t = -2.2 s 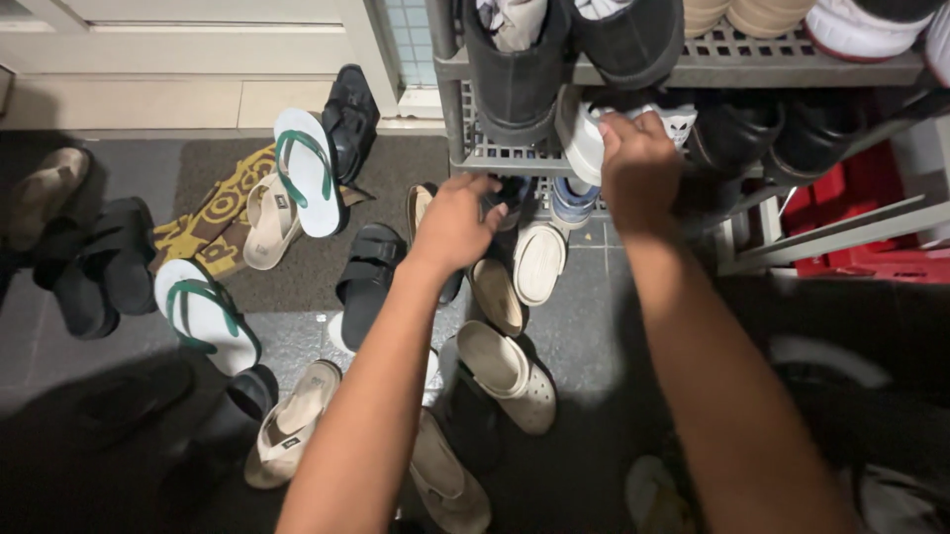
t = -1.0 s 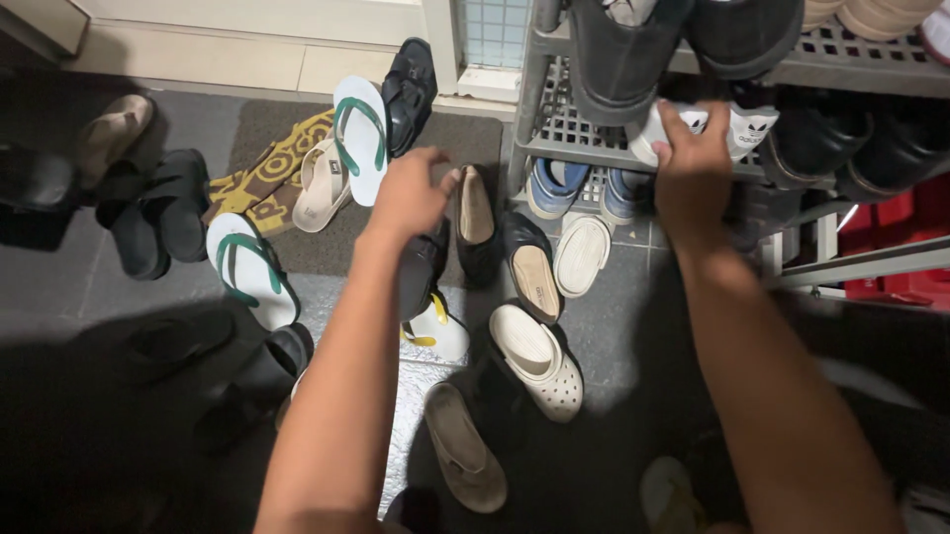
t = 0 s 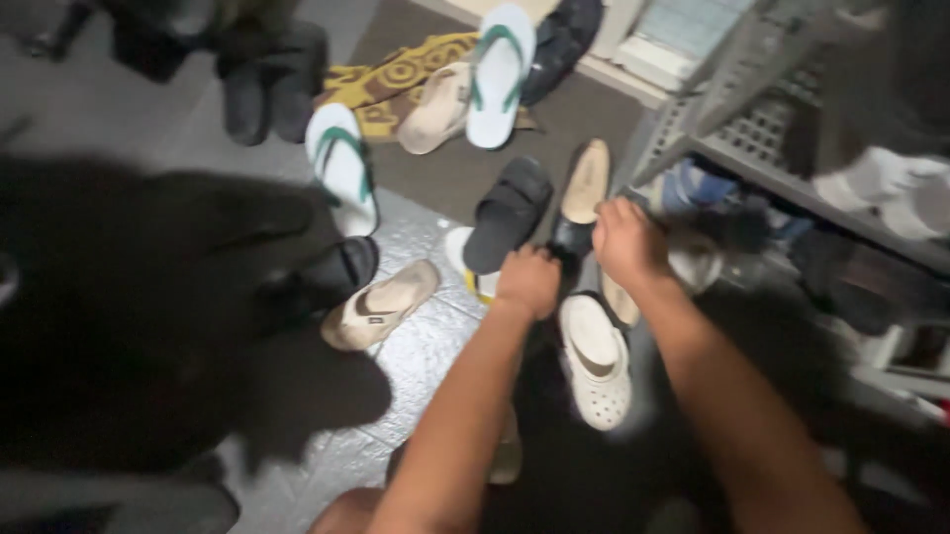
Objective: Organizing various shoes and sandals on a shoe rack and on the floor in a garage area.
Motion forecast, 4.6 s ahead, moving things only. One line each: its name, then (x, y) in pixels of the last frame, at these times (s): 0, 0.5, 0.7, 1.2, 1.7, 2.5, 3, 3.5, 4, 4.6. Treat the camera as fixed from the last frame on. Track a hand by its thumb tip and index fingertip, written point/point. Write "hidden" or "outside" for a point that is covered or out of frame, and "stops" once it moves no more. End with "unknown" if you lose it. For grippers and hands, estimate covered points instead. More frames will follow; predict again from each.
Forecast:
black slide sandal with buckled strap: (506, 214) (506, 214) (498, 217) (501, 216) (514, 238) (628, 272) (769, 286) (818, 220) (821, 204) (839, 166)
left hand: (544, 283)/(548, 270) (439, 307)/(440, 298) (417, 316)/(414, 306) (418, 317)/(406, 309) (455, 266)/(445, 253) (608, 258)/(612, 224) (766, 223)/(763, 198) (761, 171)/(775, 125) (777, 175)/(760, 132) (861, 223)/(808, 167)
right hand: (598, 223)/(597, 214) (518, 244)/(518, 238) (514, 247)/(509, 233) (517, 248)/(520, 209) (521, 249)/(521, 220) (659, 269)/(647, 245) (838, 247)/(820, 245) (858, 235)/(903, 194) (770, 259)/(870, 233) (797, 210)/(854, 164)

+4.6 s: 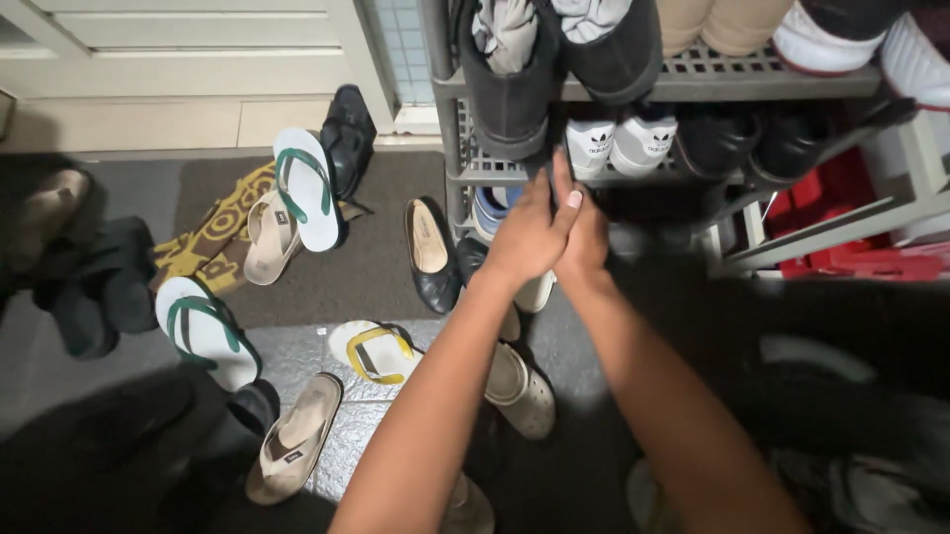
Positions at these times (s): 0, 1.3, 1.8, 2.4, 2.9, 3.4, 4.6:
black slide sandal with buckled strap: (549, 160) (527, 167) stops
black slide sandal: (128, 273) (128, 273) (128, 273) (128, 273) (128, 273) (145, 253) (424, 251)
left hand: (577, 196)/(538, 167) (467, 225)/(457, 234) (349, 279)/(342, 285) (197, 312)/(179, 307) (169, 265)/(144, 263) (180, 262)/(140, 253) (411, 217)/(418, 221)
right hand: (550, 200)/(560, 153) (482, 272)/(484, 245) (384, 311)/(368, 273) (334, 349)/(323, 304) (337, 353)/(325, 305) (337, 354)/(324, 304) (443, 283)/(456, 267)

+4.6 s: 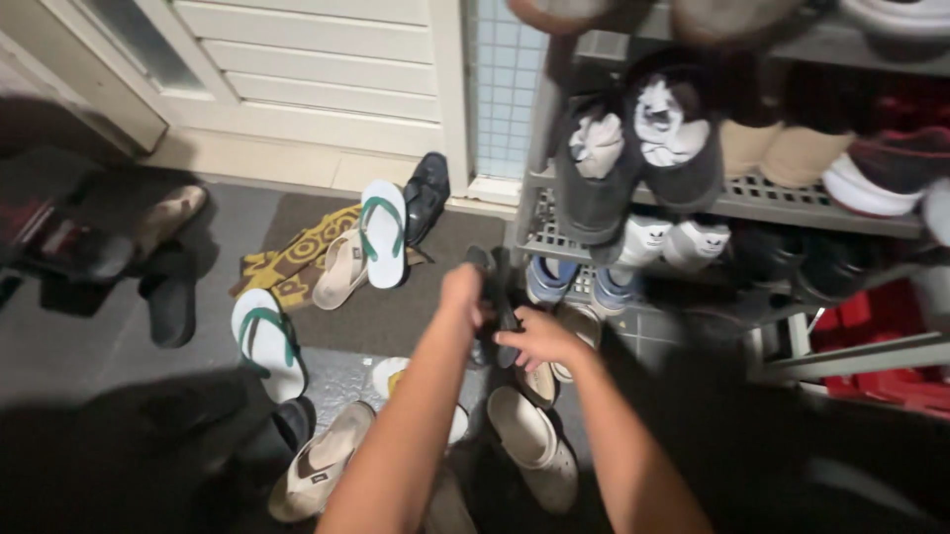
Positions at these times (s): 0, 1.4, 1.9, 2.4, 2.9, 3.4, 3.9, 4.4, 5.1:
black slide sandal: (487, 304) (619, 307) (604, 304) (590, 288) (574, 264) (556, 254) (553, 249) stops
left hand: (483, 272)/(485, 277) (616, 276)/(582, 300) (622, 357)/(589, 347) (588, 314)/(535, 334) (585, 319)/(553, 327) (558, 275)/(554, 284) (545, 263)/(551, 269) (558, 248)/(554, 258) (555, 261)/(542, 273)
right hand: (501, 337)/(513, 324) (656, 321)/(626, 327) (628, 351)/(603, 357) (607, 333)/(582, 328) (597, 315)/(575, 310) (562, 301)/(546, 304) (552, 286)/(556, 271) (556, 278)/(570, 260) (578, 247)/(597, 253)

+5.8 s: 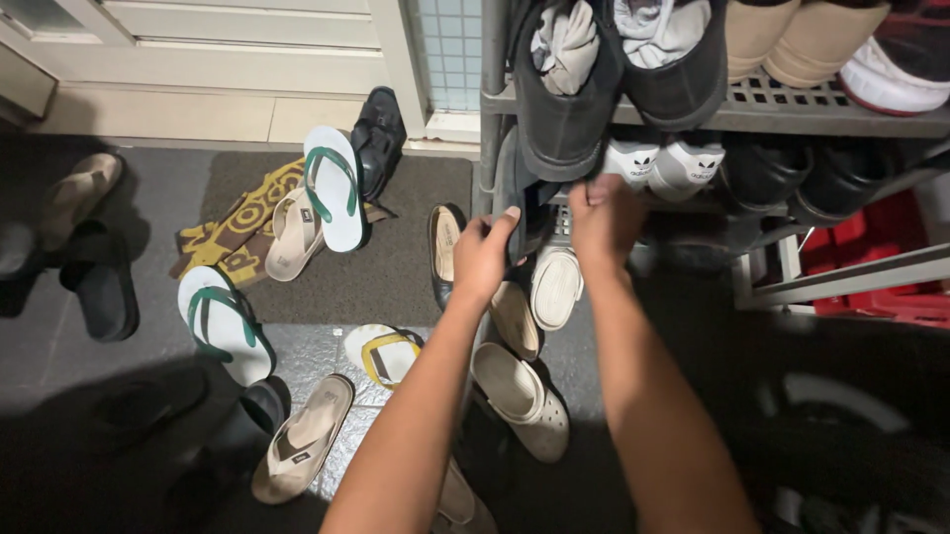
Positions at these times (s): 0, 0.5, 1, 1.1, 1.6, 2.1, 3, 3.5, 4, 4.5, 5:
black slide sandal with buckled strap: (582, 175) (600, 179) (595, 178) (592, 179) (571, 197) (570, 196) (568, 193) hidden hidden hidden (554, 152)
black slide sandal: (514, 193) (515, 193) (517, 180) (518, 174) (516, 181) (519, 176) (518, 173) (506, 162) stops
black shoe stuffed with a sock: (564, 74) (564, 74) (564, 74) (564, 74) (564, 74) (564, 74) (564, 74) (564, 74) (558, 62) (597, 85) (463, 361)
black shoe stuffed with a sock: (669, 52) (669, 52) (669, 52) (669, 52) (669, 52) (669, 52) (669, 52) (669, 52) (672, 25) (757, 40) (566, 349)
left hand: (512, 211)/(511, 230) (513, 240)/(494, 230) (520, 178)/(507, 195) (525, 175)/(514, 185) (548, 186)/(500, 187) (555, 183)/(503, 173) (539, 183)/(502, 181) (514, 170)/(485, 186) (590, 150)/(538, 90) (651, 194)/(561, 103) (527, 456)/(439, 385)
right hand: (586, 187)/(598, 191) (601, 189)/(619, 196) (594, 204)/(612, 206) (591, 205)/(610, 202) (557, 233)/(578, 186) (553, 249)/(576, 187) (544, 254)/(547, 194) (609, 195)/(612, 183) (652, 120)/(692, 60) (679, 178)/(756, 98) (558, 408)/(590, 344)

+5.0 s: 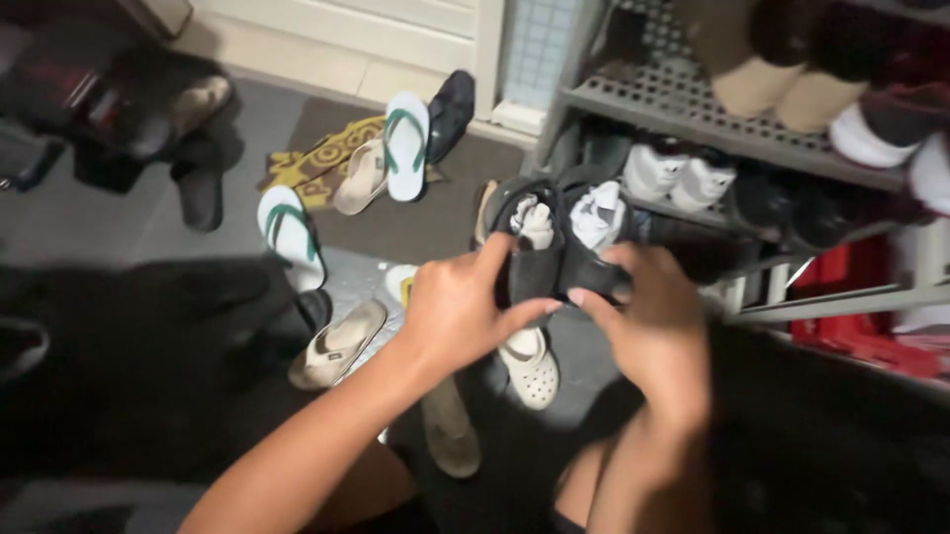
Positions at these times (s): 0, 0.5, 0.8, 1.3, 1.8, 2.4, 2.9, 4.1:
black shoe stuffed with a sock: (528, 237) (408, 248) (402, 259) (412, 263) stops
black shoe stuffed with a sock: (595, 230) (443, 242) (437, 255) (462, 242) stops
beige lace-up shoe: (742, 67) (742, 67) (742, 67) (742, 67) (742, 67) (725, 49) (689, 64) (585, 290)
beige lace-up shoe: (824, 82) (824, 82) (824, 82) (824, 82) (833, 49) (813, 59) (780, 114) (623, 314)
left hand: (552, 306)/(507, 253) (429, 296)/(405, 275) (416, 310)/(397, 291) (464, 239)/(449, 238) (685, 198)/(685, 184) (639, 211)/(638, 201) (654, 178)/(679, 108) (566, 330)/(557, 319)
right hand: (573, 293)/(604, 256) (441, 284)/(453, 270) (437, 308)/(447, 295) (487, 256)/(490, 246) (746, 117)/(794, 62) (732, 108)/(755, 71) (682, 172)/(713, 139) (600, 318)/(600, 335)

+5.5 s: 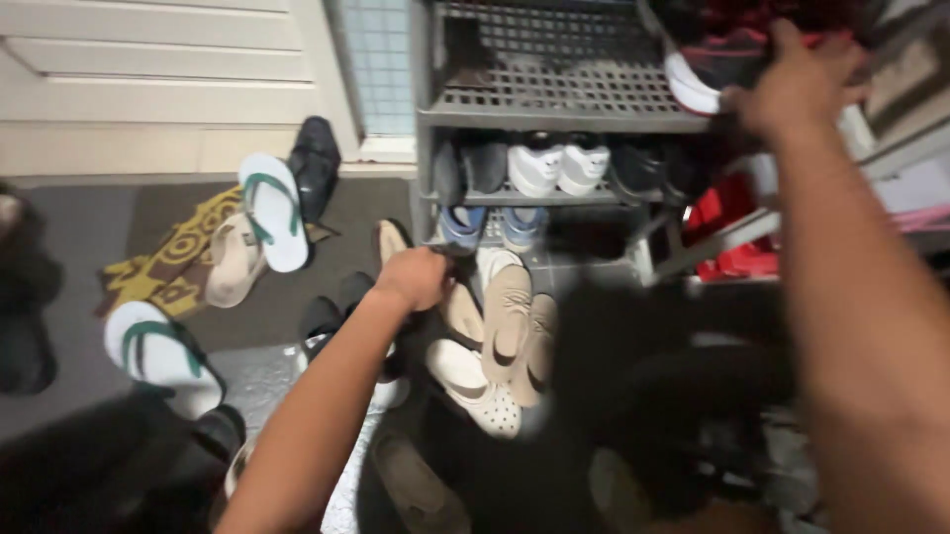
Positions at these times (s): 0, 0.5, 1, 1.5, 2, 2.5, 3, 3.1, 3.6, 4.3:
pair of black and red sneakers: (750, 56) (708, 85) (513, 254) (355, 304) (242, 304) (224, 351) (225, 365) stops
left hand: (445, 282)/(438, 275) (383, 284)/(378, 283) (369, 185)/(361, 222) (322, 235)/(309, 258) (277, 328)/(278, 333) (255, 370)/(245, 385) (366, 294)/(348, 295) (400, 287)/(386, 286) (507, 353)/(504, 339) (502, 372)/(501, 367)
right hand: (724, 96)/(781, 15) (702, 99)/(728, 53) (550, 358)/(564, 295) (364, 339)/(357, 322) (280, 349)/(282, 342) (277, 390)/(272, 383) (407, 285)/(401, 272) (440, 269)/(437, 258) (533, 311)/(539, 307) (531, 393)/(527, 384)

